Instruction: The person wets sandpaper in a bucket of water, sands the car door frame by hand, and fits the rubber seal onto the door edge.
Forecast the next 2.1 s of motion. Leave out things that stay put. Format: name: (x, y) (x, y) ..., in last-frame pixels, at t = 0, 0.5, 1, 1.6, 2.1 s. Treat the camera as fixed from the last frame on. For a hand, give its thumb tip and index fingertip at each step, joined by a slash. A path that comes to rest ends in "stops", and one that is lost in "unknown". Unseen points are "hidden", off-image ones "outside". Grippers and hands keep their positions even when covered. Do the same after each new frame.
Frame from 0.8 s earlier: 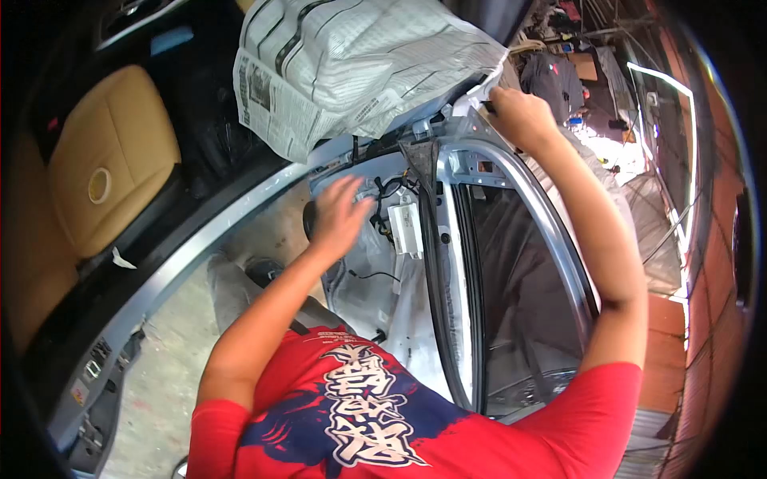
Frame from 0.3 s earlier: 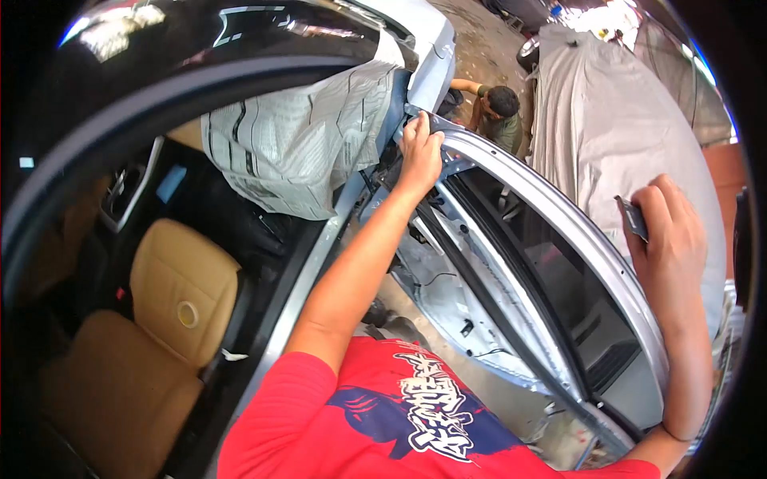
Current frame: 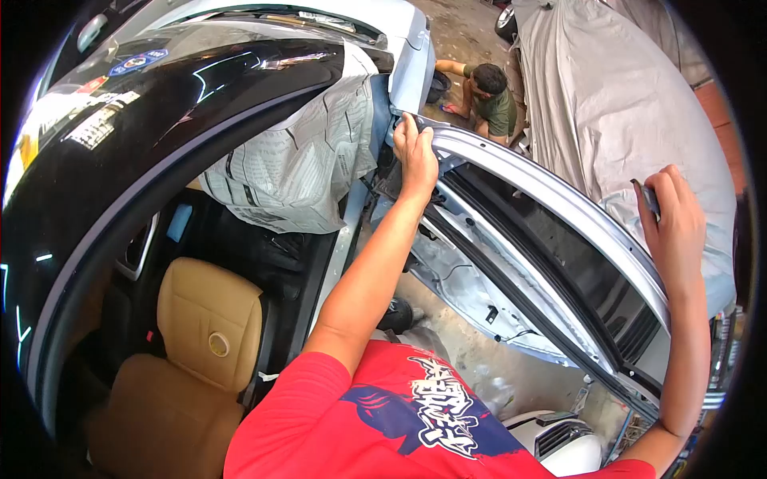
dark folded sandpaper: (648, 199) (644, 191) (647, 186) (538, 378) (437, 358)
left hand: (428, 132)/(409, 117) (431, 140)/(418, 122) (427, 139)/(416, 121) (415, 285)/(410, 266) (371, 342)/(367, 338)
right hand: (648, 194)/(657, 190) (636, 182)/(646, 181) (639, 183)/(644, 181) (535, 385)/(529, 364) (435, 352)/(436, 347)

